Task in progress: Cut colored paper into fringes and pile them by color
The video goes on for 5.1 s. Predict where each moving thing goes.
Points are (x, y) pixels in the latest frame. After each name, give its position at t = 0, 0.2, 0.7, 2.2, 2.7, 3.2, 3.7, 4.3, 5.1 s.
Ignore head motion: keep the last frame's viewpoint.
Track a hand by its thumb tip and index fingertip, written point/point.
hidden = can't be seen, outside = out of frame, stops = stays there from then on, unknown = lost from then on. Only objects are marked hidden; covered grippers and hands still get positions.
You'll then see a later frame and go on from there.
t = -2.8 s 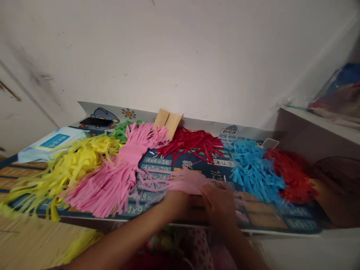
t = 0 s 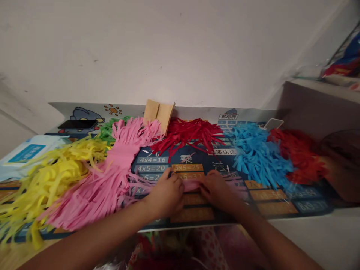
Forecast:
pink fringed paper sheet: (191, 185) (188, 185) (185, 183) (185, 181) (184, 183) (185, 184) (183, 183) (184, 183) (193, 238)
left hand: (183, 197)/(180, 189) (178, 188)/(178, 187) (175, 184)/(176, 187) (180, 183)/(177, 183) (173, 182)/(172, 186) (177, 186)/(179, 187) (179, 184)/(177, 185) (174, 182)/(175, 181) (185, 244)/(187, 250)
right hand: (202, 187)/(194, 185) (199, 186)/(192, 182) (197, 180)/(198, 186) (191, 181)/(191, 181) (196, 182)/(198, 184) (194, 183)/(192, 185) (190, 183)/(190, 185) (196, 182)/(195, 182) (197, 238)/(197, 247)

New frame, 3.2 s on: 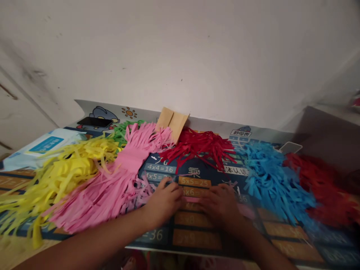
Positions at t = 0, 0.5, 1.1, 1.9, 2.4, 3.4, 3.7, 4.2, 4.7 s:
pink fringed paper sheet: (192, 200) (190, 197) (191, 198) outside outside (176, 242) (181, 268) outside outside
left hand: (184, 201)/(185, 201) (186, 198)/(183, 199) (181, 196)/(182, 195) outside (189, 268)/outside (168, 243)/(173, 249) (178, 265)/(181, 269) outside outside
right hand: (201, 200)/(200, 201) (197, 199)/(197, 201) (203, 198)/(202, 199) outside unknown

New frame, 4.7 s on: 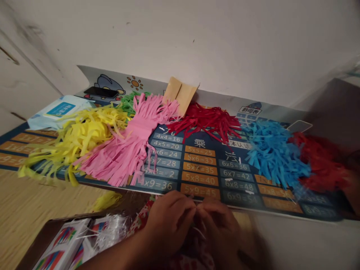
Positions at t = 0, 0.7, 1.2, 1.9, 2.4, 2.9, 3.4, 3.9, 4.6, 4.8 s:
pink fringed paper sheet: (195, 209) (197, 213) (199, 216) (199, 216) (198, 215) (198, 215) (196, 218) (199, 219) (195, 221) (170, 230)
left hand: (193, 208)/(196, 214) (194, 212)/(197, 219) (198, 215)/(201, 219) (197, 213)/(199, 222) (195, 211)/(197, 218) (193, 208)/(196, 215) (196, 213)/(196, 219) (194, 216)/(200, 223) (195, 216)/(194, 220) (182, 209)/(183, 213)
right hand: (201, 210)/(203, 211) (203, 213)/(206, 216) (203, 215)/(207, 218) (205, 213)/(205, 218) (204, 212)/(203, 215) (202, 211)/(203, 210) (202, 214)/(201, 222) (204, 216)/(202, 224) (205, 215)/(202, 221) (214, 225)/(213, 223)

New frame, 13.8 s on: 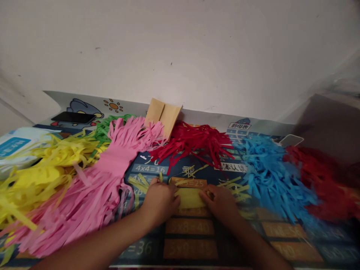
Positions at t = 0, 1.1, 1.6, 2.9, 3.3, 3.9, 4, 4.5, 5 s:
yellow fringed paper sheet: (190, 198) (190, 195) (191, 193) (190, 190) (190, 190) (187, 184) (188, 191) (188, 191) (193, 198)
left hand: (176, 194)/(172, 198) (179, 194)/(179, 198) (178, 188)/(174, 194) (178, 187)/(174, 192) (180, 191)/(184, 193) (182, 191)/(182, 193) (179, 192)/(181, 194) (179, 187)/(179, 188) (188, 199)/(189, 203)
right hand: (201, 193)/(203, 195) (205, 192)/(206, 199) (204, 189)/(209, 195) (204, 187)/(205, 190) (200, 191)/(198, 192) (190, 190)/(191, 191) (195, 192)/(196, 194) (197, 192)/(199, 195) (196, 200)/(198, 203)

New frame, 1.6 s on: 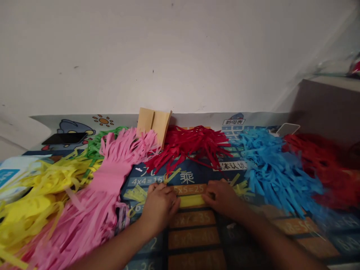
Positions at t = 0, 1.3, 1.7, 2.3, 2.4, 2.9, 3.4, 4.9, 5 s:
yellow fringed paper sheet: (191, 201) (190, 198) (190, 199) (186, 193) (188, 200) (188, 199) (193, 207) hidden hidden
left hand: (178, 197)/(174, 204) (177, 197)/(174, 203) (179, 200)/(184, 203) (181, 200)/(182, 203) (179, 202)/(181, 204) (178, 196)/(179, 198) (187, 210)/(189, 214) unknown
right hand: (205, 194)/(211, 200) (204, 192)/(206, 195) (200, 198)/(198, 199) (190, 199)/(192, 199) (195, 199)/(197, 201) (198, 199)/(200, 202) (197, 209)/(199, 211) (221, 166)/(220, 166) (221, 166)/(220, 166)

